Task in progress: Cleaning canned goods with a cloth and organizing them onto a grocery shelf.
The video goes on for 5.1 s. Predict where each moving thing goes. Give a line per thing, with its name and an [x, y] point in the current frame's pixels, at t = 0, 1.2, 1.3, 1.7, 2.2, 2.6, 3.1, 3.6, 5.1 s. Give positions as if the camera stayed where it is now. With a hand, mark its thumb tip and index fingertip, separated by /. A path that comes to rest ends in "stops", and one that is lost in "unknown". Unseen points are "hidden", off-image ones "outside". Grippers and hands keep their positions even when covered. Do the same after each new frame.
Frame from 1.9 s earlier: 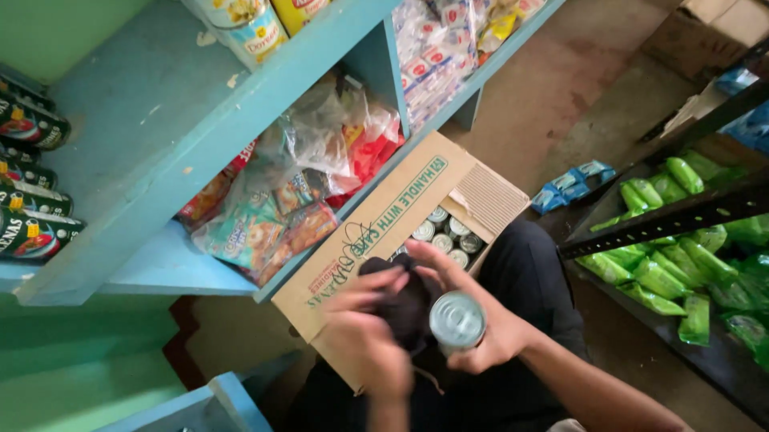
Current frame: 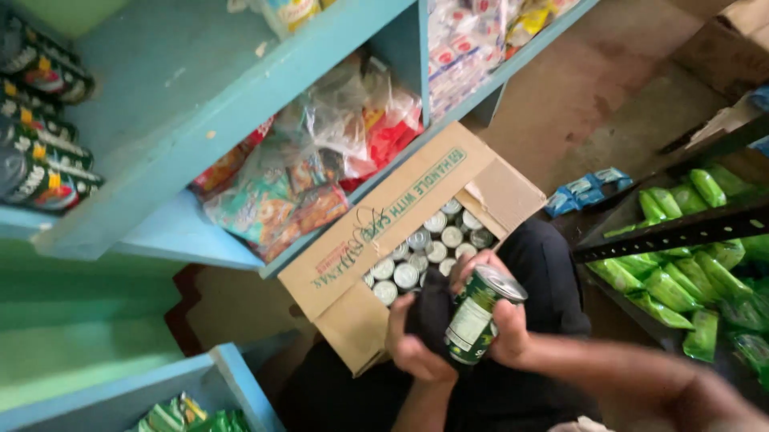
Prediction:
green sardine can: [481, 314] [462, 323] [489, 310] [468, 300] [467, 304] [464, 274] [477, 286] [459, 261] [469, 293]
black cloth: [433, 318] [399, 317] [394, 319] [362, 315] [369, 317] [382, 318] [425, 319] [409, 317] [391, 293]
left hand: [407, 316]/[429, 292] [408, 296]/[403, 297] [380, 287]/[381, 272] [466, 330]/[461, 308] [440, 301]/[435, 280] [458, 313]/[450, 293] [421, 293]/[421, 292] [403, 292]/[392, 278] [450, 293]/[449, 277]
right hand: [494, 309]/[460, 285] [467, 348]/[452, 301] [486, 340]/[476, 282] [462, 334]/[447, 279] [462, 336]/[446, 275] [507, 224]/[437, 244] [496, 228]/[447, 247] [490, 213]/[431, 228] [471, 246]/[451, 266]

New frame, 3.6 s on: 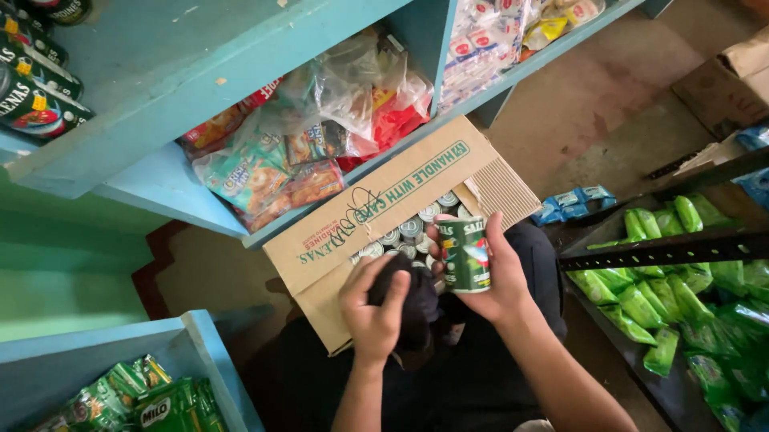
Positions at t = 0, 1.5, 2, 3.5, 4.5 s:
green sardine can: [465, 254] [467, 288] [503, 256] [480, 301] [452, 311]
black cloth: [411, 302] [396, 276] [386, 292] [410, 284] hidden
left hand: [408, 277]/[398, 261] [456, 285]/[460, 268] [374, 255]/[365, 234] [473, 320]/[468, 293] [416, 248]/[423, 243]
right hand: [505, 211]/[441, 217] [476, 242]/[452, 259] [478, 290]/[492, 233] [466, 329]/[459, 277] [459, 268]/[433, 262]

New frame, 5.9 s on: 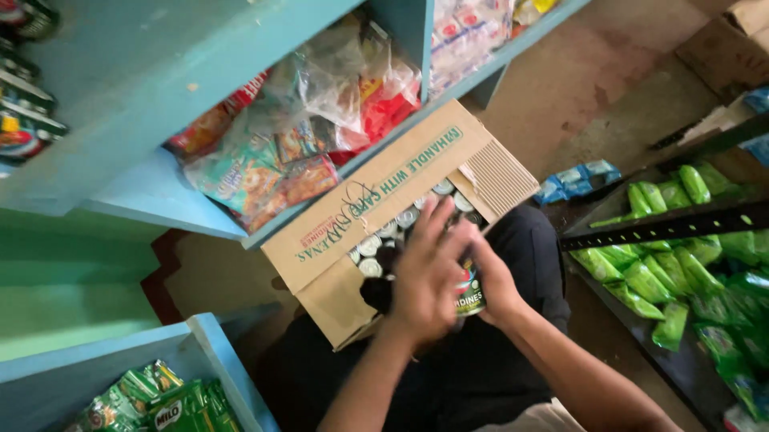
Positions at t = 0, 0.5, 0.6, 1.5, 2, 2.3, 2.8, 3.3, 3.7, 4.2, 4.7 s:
green sardine can: [466, 288] [455, 261] [459, 270] [461, 264] [461, 279] [463, 273] [458, 259] [441, 270] [435, 270] [430, 284] [414, 282]
left hand: [456, 264]/[466, 223] [478, 271]/[470, 260] [478, 272]/[468, 235] [443, 265]/[450, 229] [487, 305]/[441, 219] [484, 299]/[450, 227] [436, 280]/[432, 228] [442, 299]/[413, 212] [424, 265]/[394, 211] [426, 298]/[389, 218] [400, 292]/[381, 224]
right hand: [481, 231]/[455, 235] [474, 238]/[442, 243] [467, 250]/[443, 241] [490, 220]/[448, 233] [475, 283]/[442, 241] [459, 274]/[446, 235] [487, 215]/[450, 225] [433, 266]/[426, 243] [423, 268]/[428, 245] [439, 258]/[422, 248] [428, 262]/[407, 248]

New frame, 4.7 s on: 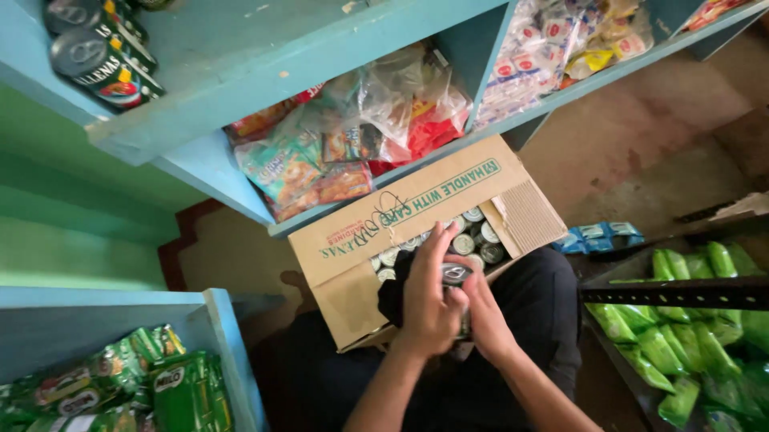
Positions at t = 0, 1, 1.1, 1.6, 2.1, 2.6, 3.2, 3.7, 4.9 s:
green sardine can: [457, 292] [447, 302] [460, 312] [467, 312] [474, 312] [491, 295] [486, 313] [506, 306] [492, 247]
black cloth: [394, 290] [394, 290] [394, 290] [394, 290] [394, 290] [420, 285] [431, 288] [419, 297] [426, 281]
left hand: [460, 294]/[445, 229] [432, 298]/[447, 266] [443, 310]/[458, 284] [520, 335]/[499, 267] [479, 316]/[468, 275] [458, 324]/[459, 299] [472, 307]/[464, 297] [380, 265]/[376, 270] [410, 278]/[388, 251]
right hand: [467, 277]/[445, 260] [448, 338]/[435, 283] [453, 361]/[435, 301] [462, 314]/[458, 304] [459, 324]/[462, 295] [469, 327]/[481, 273] [474, 323]/[469, 289] [476, 331]/[489, 284] [497, 247]/[490, 232]

